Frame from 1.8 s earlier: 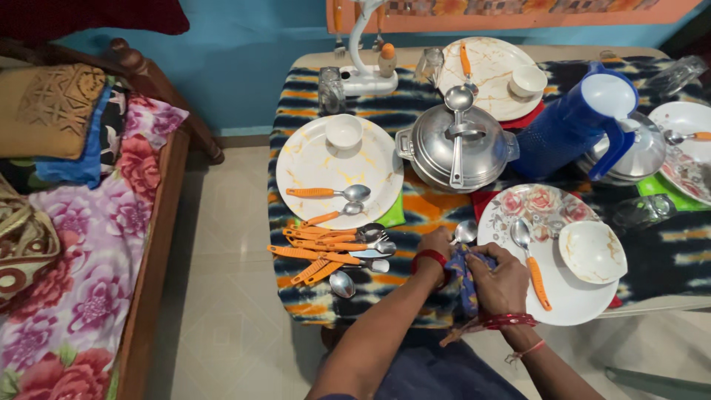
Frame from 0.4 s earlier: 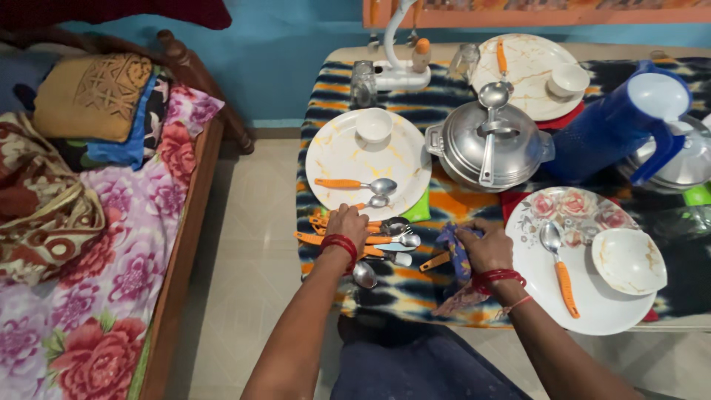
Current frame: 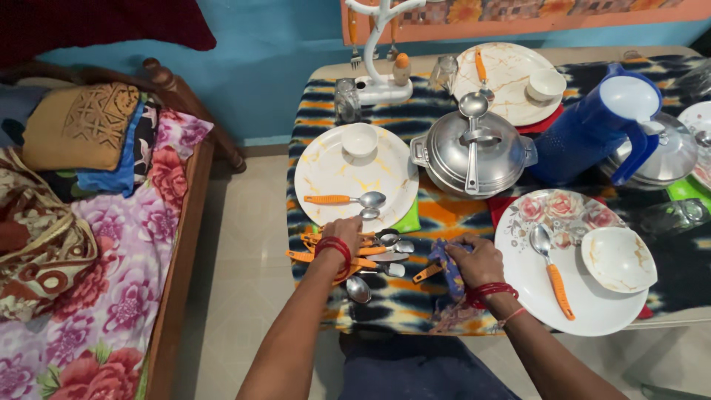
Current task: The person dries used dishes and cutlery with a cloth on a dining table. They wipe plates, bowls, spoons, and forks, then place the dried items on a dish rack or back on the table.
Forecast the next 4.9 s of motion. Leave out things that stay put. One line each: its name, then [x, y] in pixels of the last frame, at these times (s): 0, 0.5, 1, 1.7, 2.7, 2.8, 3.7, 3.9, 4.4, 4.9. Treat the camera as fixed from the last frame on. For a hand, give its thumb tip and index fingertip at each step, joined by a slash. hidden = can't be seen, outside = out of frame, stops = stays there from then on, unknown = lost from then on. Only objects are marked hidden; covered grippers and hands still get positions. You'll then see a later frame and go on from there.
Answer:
blue patterned cloth: [451, 278] [417, 227] [412, 227] [408, 228] [480, 229] [493, 235] [472, 261] [458, 272] [420, 235] [417, 259]
small orange-handled spoon: hidden [401, 234] [402, 241] hidden [431, 231] [438, 226] [446, 219] stops
left hand: [361, 237]/[360, 230] [395, 242]/[398, 246] [397, 246]/[405, 254] [398, 245]/[398, 246] [417, 251]/[421, 240] [425, 245]/[431, 233] [366, 239]/[366, 231] [353, 249]/[355, 239] [388, 248]/[389, 249] [392, 266]/[393, 254]
right hand: [449, 246]/[455, 242] [418, 218]/[419, 207] [411, 212]/[412, 199] [405, 229]/[407, 218] [492, 201]/[498, 197] [512, 209]/[518, 204] [478, 230]/[479, 229] [459, 241]/[462, 240] [422, 231]/[426, 214] [416, 211]/[416, 223]

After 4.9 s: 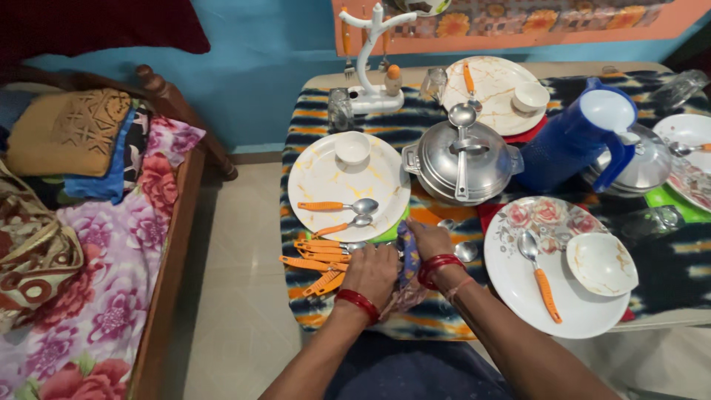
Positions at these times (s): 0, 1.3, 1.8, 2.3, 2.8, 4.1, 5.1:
blue patterned cloth: [409, 264] [416, 259] [418, 270] [450, 269] [469, 317] [445, 310] [403, 254]
small orange-handled spoon: hidden hidden hidden [415, 244] [445, 226] [436, 239] [436, 239]
square-tipped orange-handled spoon: hidden hidden hidden hidden hidden [358, 250] [395, 282]
left hand: [384, 271]/[385, 260] [405, 256]/[407, 261] [405, 258]/[405, 267] [413, 257]/[406, 250] [444, 240]/[438, 231] [352, 253]/[355, 249] [403, 274]/[403, 287]
right hand: [406, 217]/[407, 228] [417, 227]/[416, 225] [417, 237]/[418, 232] [476, 228]/[464, 250] [498, 276]/[485, 293] [453, 262]/[441, 276] [407, 234]/[414, 229]

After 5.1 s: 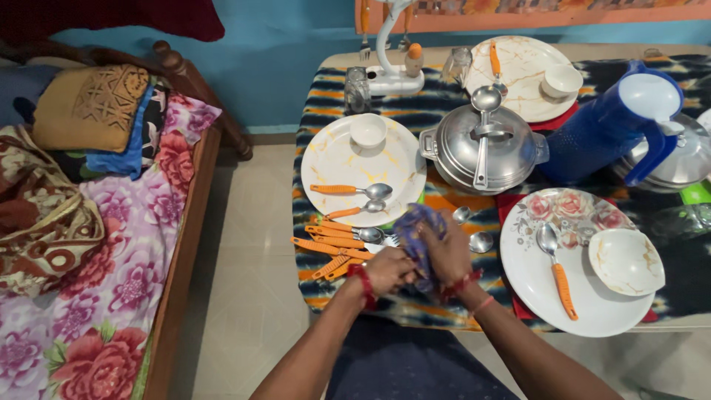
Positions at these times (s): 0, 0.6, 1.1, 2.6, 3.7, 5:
blue patterned cloth: [416, 242] [452, 234] [539, 236] [422, 249] [400, 244] [365, 238]
square-tipped orange-handled spoon: [407, 270] [430, 265] [460, 285] [467, 282] [467, 282] [451, 285]
square-tipped orange-handled spoon: hidden hidden hidden hidden [381, 264] [396, 252]
left hand: [415, 262]/[415, 275] [430, 272]/[425, 285] [461, 291]/[458, 285] [414, 259]/[418, 271] [382, 264]/[379, 265] [386, 256]/[388, 255]
right hand: [421, 222]/[428, 217] [461, 215]/[472, 211] [570, 208]/[571, 208] [428, 236]/[434, 211] [404, 222]/[402, 239] [426, 290]/[423, 280]

